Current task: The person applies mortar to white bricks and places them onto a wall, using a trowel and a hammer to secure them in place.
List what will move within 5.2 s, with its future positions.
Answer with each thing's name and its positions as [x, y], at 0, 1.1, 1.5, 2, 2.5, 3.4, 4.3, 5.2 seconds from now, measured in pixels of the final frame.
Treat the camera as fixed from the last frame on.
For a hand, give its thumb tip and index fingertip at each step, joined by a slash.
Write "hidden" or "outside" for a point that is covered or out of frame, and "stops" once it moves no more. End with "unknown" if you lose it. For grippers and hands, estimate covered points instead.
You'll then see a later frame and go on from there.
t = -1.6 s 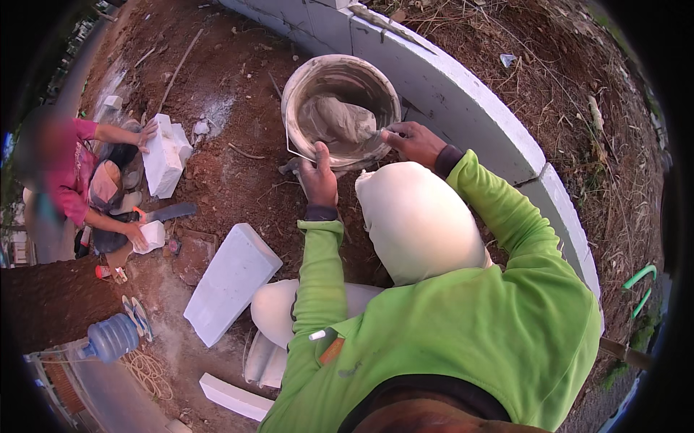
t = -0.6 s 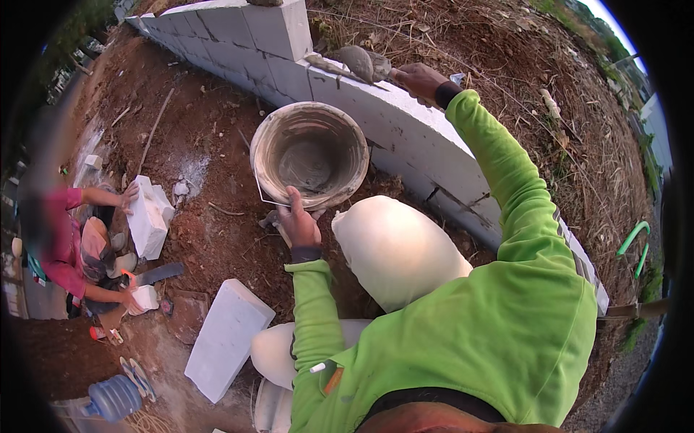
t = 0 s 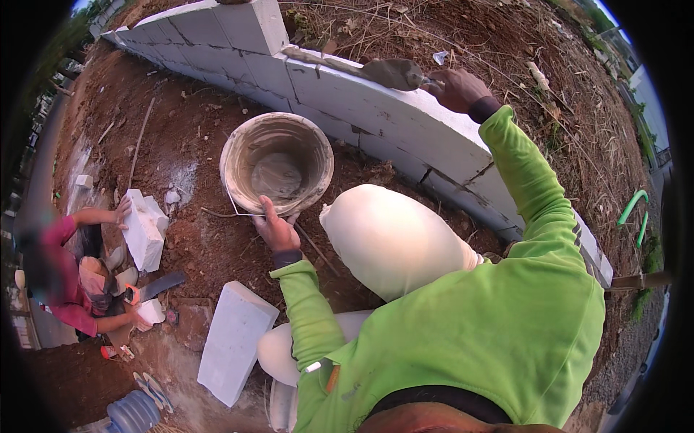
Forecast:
mortar-stained bucket: [276, 166] [320, 149] [307, 147] [309, 151] [294, 158] [316, 147] [294, 149] [284, 161]
masonry trowel: [410, 78] [355, 147] [322, 173] [397, 85] [451, 92] [337, 115] [310, 154] [518, 145]
left hand: [262, 196]/[258, 196] [307, 177]/[293, 170] [304, 182]/[286, 171] [285, 181]/[284, 175] [273, 188]/[272, 185] [307, 180]/[293, 169] [274, 187]/[274, 182] [264, 190]/[258, 184]
right hand: [427, 86]/[430, 79] [384, 158]/[382, 144] [330, 180]/[332, 176] [410, 96]/[411, 100] [467, 104]/[468, 95] [361, 135]/[355, 121] [328, 158]/[325, 170] [532, 163]/[536, 149]

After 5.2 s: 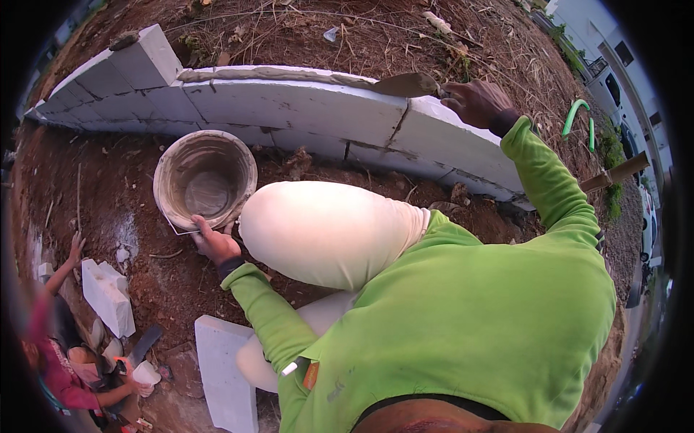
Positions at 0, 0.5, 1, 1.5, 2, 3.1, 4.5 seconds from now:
mortar-stained bucket: [205, 182] [210, 175] [206, 184] [201, 209] [205, 200] [219, 193] [207, 197]
masonry trowel: [425, 88] [376, 77] [279, 110] [187, 183] [194, 175] [247, 202] [226, 183]
left hand: [193, 216]/[189, 213] [196, 211]/[193, 209] [194, 223]/[193, 217] [208, 237]/[200, 243] [209, 229]/[199, 230] [232, 219]/[217, 216] [232, 348]/[238, 356]
right hand: [444, 100]/[446, 86] [396, 88]/[397, 79] [303, 119]/[307, 124] [201, 190]/[202, 181] [215, 180]/[201, 175] [260, 197]/[257, 193] [241, 176]/[248, 186]

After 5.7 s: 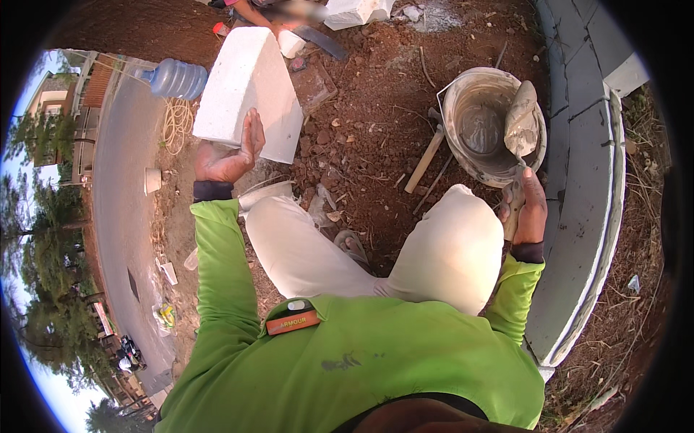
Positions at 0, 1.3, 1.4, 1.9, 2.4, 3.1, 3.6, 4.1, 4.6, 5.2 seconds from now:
masonry trowel: [520, 145] [528, 152] [528, 151] [513, 92] outside outside outside outside outside [531, 97]
large white brick: [252, 95] [239, 72] [233, 70] [253, 56] [254, 67] [279, 61] [294, 54] [300, 47] [291, 46] [292, 42]
left hand: [223, 118]/[254, 112] [250, 60]/[210, 58] [237, 50]/[199, 48] [254, 36]/[227, 19] [265, 46]/[218, 31] [296, 36]/[249, 18] [300, 32]/[253, 15] [309, 29]/[255, 15] [304, 32]/[253, 18] [302, 31]/[255, 15]
right hand: [530, 169]/[515, 172] [536, 177]/[523, 179] [539, 177]/[524, 178] [542, 127]/[512, 129] [373, 8]/[354, 11] [332, 10]/outside [388, 40]/outside [390, 10]/outside outside [558, 128]/[562, 132]

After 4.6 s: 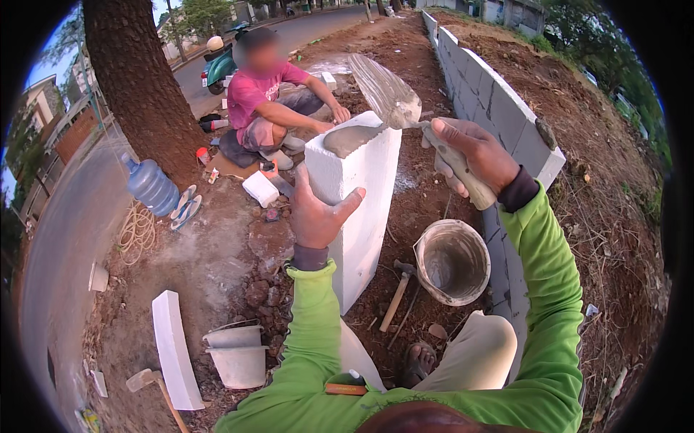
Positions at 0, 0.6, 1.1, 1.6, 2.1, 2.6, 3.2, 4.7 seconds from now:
mortar-stained bucket: [452, 262] [452, 262] [452, 262] [452, 262] [452, 262] [452, 262] [452, 262] [465, 228]
masonry trowel: [407, 113] [486, 231] [466, 248] [461, 262] [467, 255] [467, 254] [471, 257] [482, 221]
large white brick: [354, 200] [356, 199] [355, 197] [351, 212] [357, 223] [356, 223] [344, 215] [344, 215]
left hand: [360, 191]/[318, 165] [363, 191]/[323, 164] [361, 190]/[321, 159] [353, 239]/[300, 198] [361, 261]/[299, 218] [361, 265]/[295, 231] [393, 295]/[353, 303] [435, 245]/[427, 235]
right hand: [435, 131]/[428, 154] [506, 243]/[507, 245] [473, 254]/[475, 255] [475, 274]/[475, 273] [474, 268]/[474, 269] [479, 265]/[483, 263] [479, 264]/[486, 260] [489, 248]/[488, 237]

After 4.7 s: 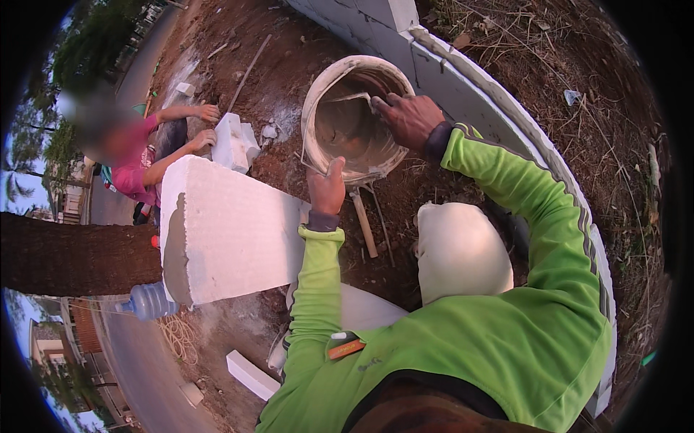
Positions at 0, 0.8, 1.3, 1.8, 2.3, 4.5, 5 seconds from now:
mortar-stained bucket: [356, 119] [339, 112] [330, 112] [340, 116] [338, 111] [344, 150] [341, 144]
masonry trowel: [362, 101] [365, 119] [378, 65] [373, 153] [361, 77] [232, 152] [372, 107]
left hand: [339, 161]/[328, 156] [331, 151]/[318, 143] [332, 148]/[315, 142] [332, 159]/[335, 154] [334, 150]/[328, 140] [314, 172]/[322, 162] [327, 174]/[323, 160]
right hand: [393, 120]/[384, 109] [400, 126]/[389, 113] [410, 95]/[409, 85] [385, 147]/[400, 159] [387, 104]/[385, 97] [299, 167]/[252, 142] [408, 122]/[400, 105]

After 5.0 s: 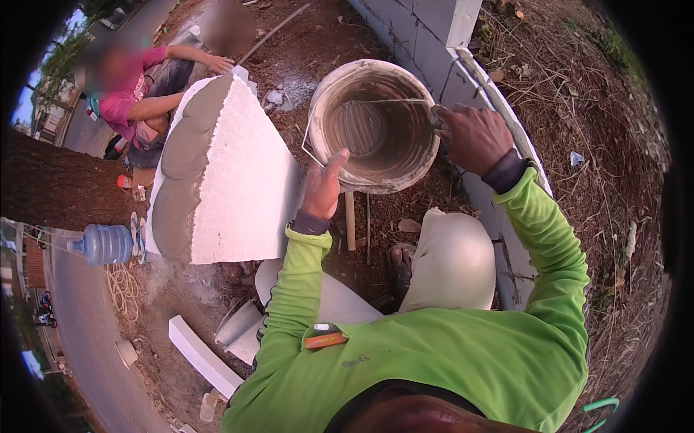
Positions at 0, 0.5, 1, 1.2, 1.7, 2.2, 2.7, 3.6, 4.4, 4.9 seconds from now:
mortar-stained bucket: [373, 127] [374, 106] [378, 102] [373, 98] [366, 89] [355, 86] [371, 86] [364, 88] [369, 91] [363, 87]
masonry trowel: [416, 104] [407, 86] [404, 84] [400, 92] [390, 78] [380, 90] [392, 83] [414, 89] [373, 124] [313, 91]
left hand: [346, 152]/[343, 136] [346, 143]/[343, 135] [350, 144]/[341, 131] [349, 143]/[340, 130] [347, 132]/[332, 119] [343, 125]/[325, 112] [350, 130]/[335, 109] [331, 121]/[331, 119] [319, 119]/[336, 113] [316, 115]/[329, 107]
right hand: [446, 131]/[444, 112] [429, 122]/[423, 103] [426, 117]/[423, 98] [426, 124]/[420, 103] [412, 106]/[413, 94] [402, 104]/[403, 93] [404, 103]/[408, 104] [426, 105]/[428, 116] [401, 120]/[392, 147] [365, 141]/[349, 100]

